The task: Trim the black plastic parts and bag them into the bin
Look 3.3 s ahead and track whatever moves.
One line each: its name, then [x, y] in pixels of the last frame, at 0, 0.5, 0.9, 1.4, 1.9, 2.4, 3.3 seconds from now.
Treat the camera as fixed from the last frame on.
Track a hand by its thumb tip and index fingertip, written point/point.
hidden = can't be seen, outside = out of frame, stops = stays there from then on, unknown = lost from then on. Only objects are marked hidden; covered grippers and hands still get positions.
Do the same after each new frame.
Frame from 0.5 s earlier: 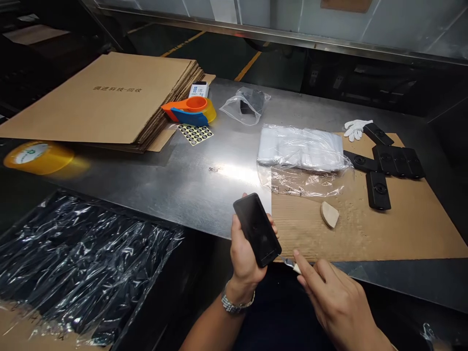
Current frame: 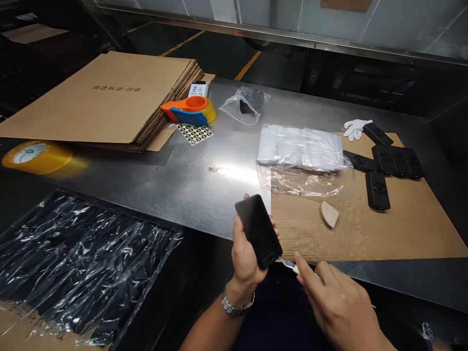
black plastic shell: [258, 231] [260, 231] [264, 232] [266, 230] [285, 240] [297, 244] [295, 279]
small trimming knife: [293, 266] [296, 265] [298, 265] [295, 280] [310, 268] [291, 270] [314, 240]
left hand: [240, 213]/[253, 197] [243, 212]/[255, 198] [249, 210]/[262, 200] [248, 216]/[260, 199] [279, 217]/[297, 233] [290, 229]/[298, 249] [292, 240]/[315, 276]
right hand: [305, 279]/[296, 256] [307, 275]/[298, 255] [307, 274]/[300, 266] [293, 276]/[290, 300] [302, 272]/[298, 272] [289, 268]/[299, 279] [304, 244]/[301, 245]

